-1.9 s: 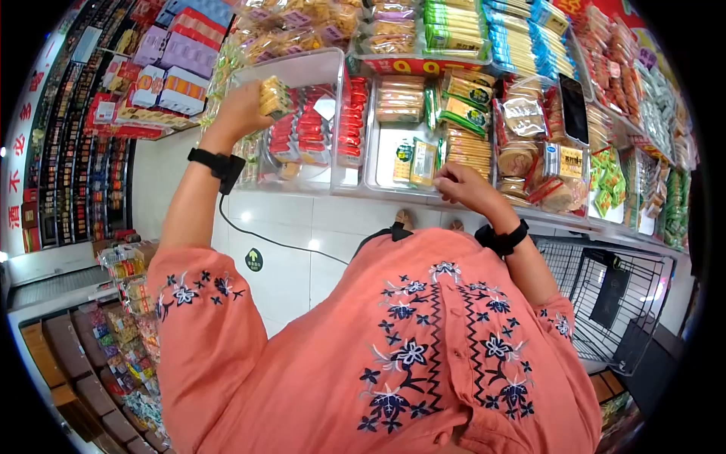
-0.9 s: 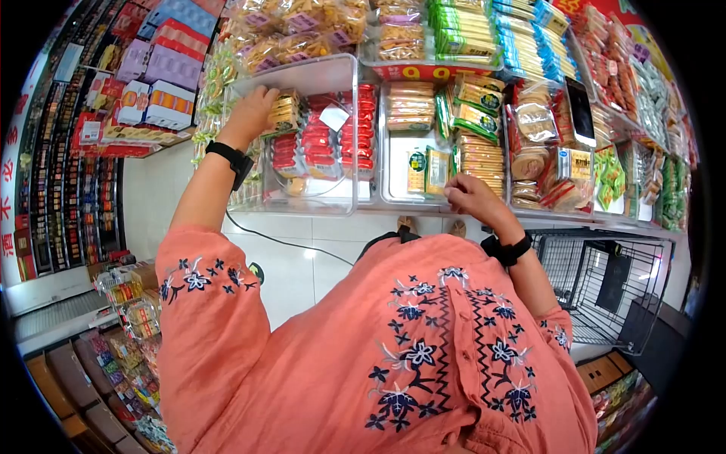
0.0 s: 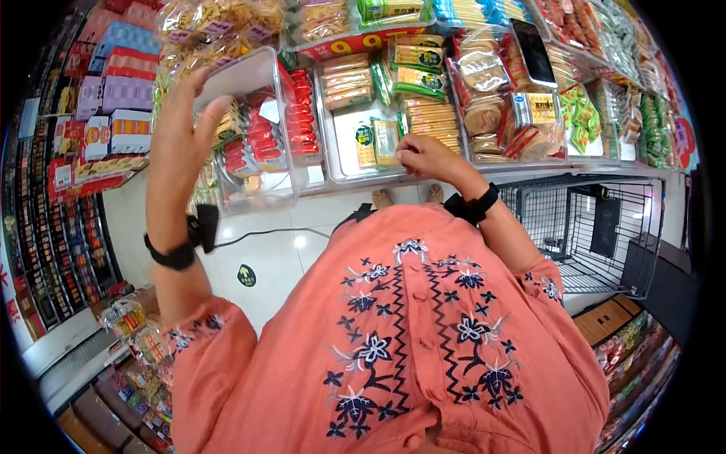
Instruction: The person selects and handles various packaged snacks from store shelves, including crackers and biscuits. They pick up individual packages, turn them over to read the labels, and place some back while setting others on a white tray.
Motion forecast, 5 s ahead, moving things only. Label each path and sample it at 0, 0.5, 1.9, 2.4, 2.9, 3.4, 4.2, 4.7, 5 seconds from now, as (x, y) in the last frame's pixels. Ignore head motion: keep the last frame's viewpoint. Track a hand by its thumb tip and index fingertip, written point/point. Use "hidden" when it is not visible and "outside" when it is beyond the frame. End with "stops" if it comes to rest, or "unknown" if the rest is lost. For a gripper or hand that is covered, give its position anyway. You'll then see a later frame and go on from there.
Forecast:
left hand: (226, 102)/(208, 73) (384, 145)/(365, 131) (388, 149)/(376, 140) (371, 152)/(366, 143) (362, 150)/(360, 141) (360, 142)/(358, 136) (360, 131)/(364, 125) (375, 140)/(380, 124) (357, 111)/(353, 90)
right hand: (397, 155)/(400, 159) (425, 150)/(423, 154) (402, 143)/(387, 132) (407, 141)/(394, 134) (407, 140)/(394, 133) (406, 140)/(396, 134) (405, 140)/(395, 132) (403, 141)/(390, 130) (403, 145)/(387, 135)

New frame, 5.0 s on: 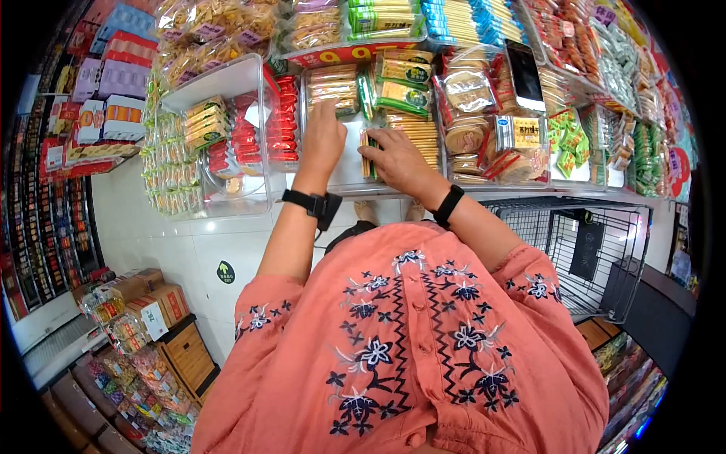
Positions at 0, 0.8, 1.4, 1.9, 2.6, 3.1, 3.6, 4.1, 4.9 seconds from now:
thick stack of cracker packs: (336, 95) (342, 100) (343, 106) (331, 101) (205, 145) (211, 153) stops
left hand: (338, 124)/(336, 103) (339, 119)/(339, 83) (341, 128)/(334, 97) (332, 127)/(313, 97) (203, 173)/(194, 143) (201, 171)/(199, 147) (185, 160)/(175, 141) (305, 67)/(299, 47) (336, 74)/(338, 63)

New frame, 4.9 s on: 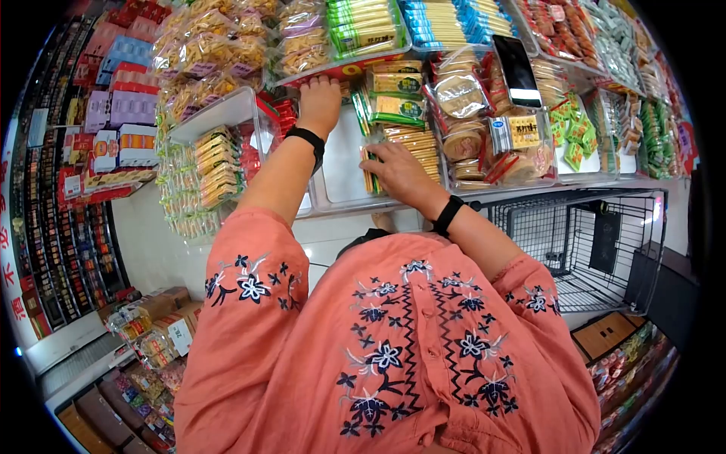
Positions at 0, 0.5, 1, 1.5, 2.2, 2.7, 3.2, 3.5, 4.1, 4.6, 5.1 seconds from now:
small stack of green-edged cracker packs: (338, 90) (339, 93) (340, 95) (337, 90) (203, 181) (222, 203) stops
left hand: (330, 95)/(330, 83) (330, 96)/(329, 82) (328, 99)/(327, 87) (333, 113)/(316, 102) (202, 191)/(201, 188) (213, 215)/(211, 203) (211, 213)/(211, 204) (206, 206)/(204, 196) (302, 216)/(290, 188) (363, 161)/(349, 154) (369, 128)/(352, 125)
right hand: (383, 175)/(366, 165) (380, 174)/(366, 166) (382, 174)/(366, 166) (381, 176)/(364, 167) (379, 175)/(361, 168) (376, 172)/(359, 166) (375, 172)/(357, 166) (374, 171)/(358, 165) (375, 174)/(361, 165) (402, 171)/(390, 159) (406, 172)/(396, 161)

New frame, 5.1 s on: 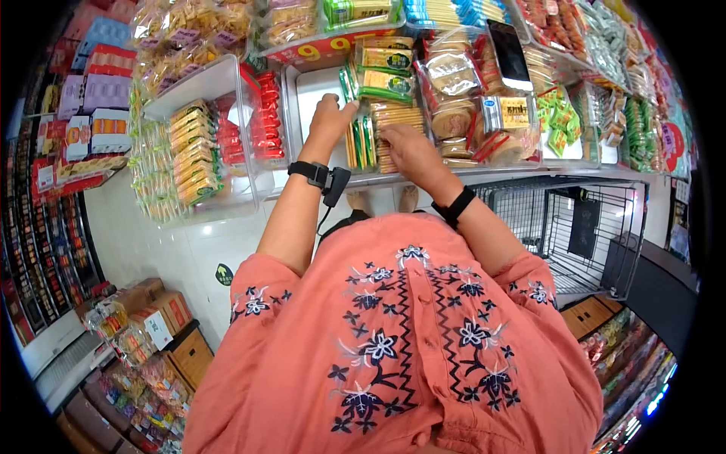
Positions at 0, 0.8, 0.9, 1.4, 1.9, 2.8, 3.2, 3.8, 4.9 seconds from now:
bunch of green-edged cracker packs: (348, 84) (347, 82) (347, 82) (348, 81) (344, 81) (342, 73) (327, 69) (337, 100) (216, 112)
left hand: (355, 102)/(336, 100) (364, 93)/(344, 80) (363, 93)/(345, 78) (358, 91)/(342, 81) (359, 92)/(336, 81) (360, 81)/(323, 73) (330, 75)/(302, 67) (350, 108)/(331, 90) (215, 116)/(214, 121)
right hand: (394, 146)/(385, 135) (394, 146)/(385, 135) (394, 147)/(384, 135) (392, 148)/(385, 136) (394, 149)/(384, 135) (394, 148)/(384, 136) (391, 138)/(385, 124) (349, 96)/(347, 81) (371, 102)/(359, 104)

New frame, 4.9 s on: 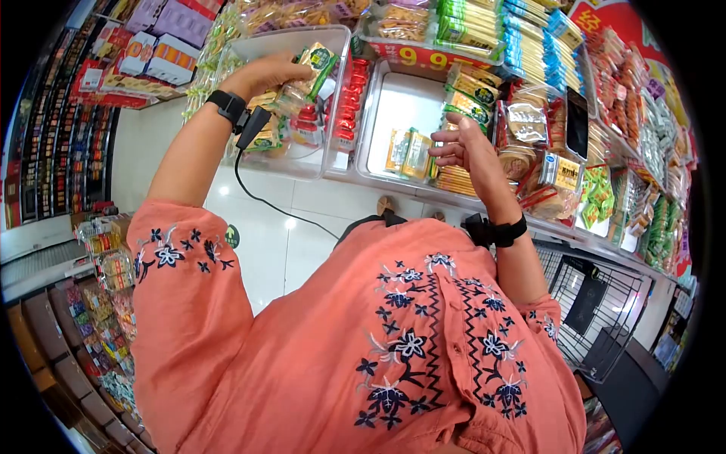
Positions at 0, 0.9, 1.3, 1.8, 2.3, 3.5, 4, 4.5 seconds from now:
left hand: (312, 74)/(307, 79) (304, 80)/(305, 78) (315, 73)/(319, 48) (314, 83)/(309, 59) (313, 74)/(316, 53) (393, 150)/(382, 112) (418, 162)/(388, 142) (419, 162)/(392, 143)
right hand: (466, 120)/(448, 118) (450, 126)/(434, 130) (450, 130)/(434, 133) (438, 137)/(425, 139) (432, 137)/(420, 140) (454, 133)/(443, 142) (464, 150)/(452, 159) (457, 150)/(447, 159)

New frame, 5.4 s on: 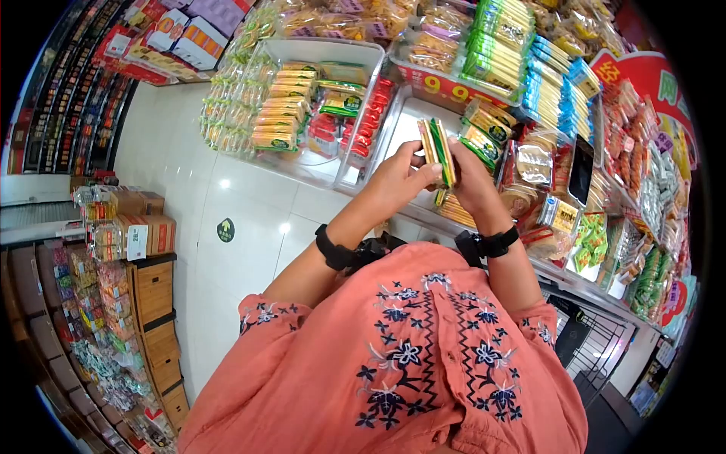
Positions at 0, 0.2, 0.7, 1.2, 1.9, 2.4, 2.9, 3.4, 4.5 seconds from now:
few green-label cracker packs: (437, 153) (440, 154) (442, 154) (422, 147) (376, 154) (371, 152) (366, 154) (367, 153) (395, 124)
left hand: (439, 169)/(428, 147) (405, 167)/(403, 147) (326, 128)/(320, 120) (353, 126)/(364, 95) (340, 133)/(344, 126) (329, 130)/(329, 123) (331, 137)/(328, 126) (331, 143)/(329, 122) (312, 138)/(321, 124)
right hand: (451, 139)/(430, 143) (451, 138)/(425, 139) (449, 137)/(424, 144) (430, 130)/(398, 130) (382, 127)/(351, 138) (387, 117)/(354, 137) (368, 136)/(351, 142) (384, 126)/(364, 139) (406, 122)/(389, 116)

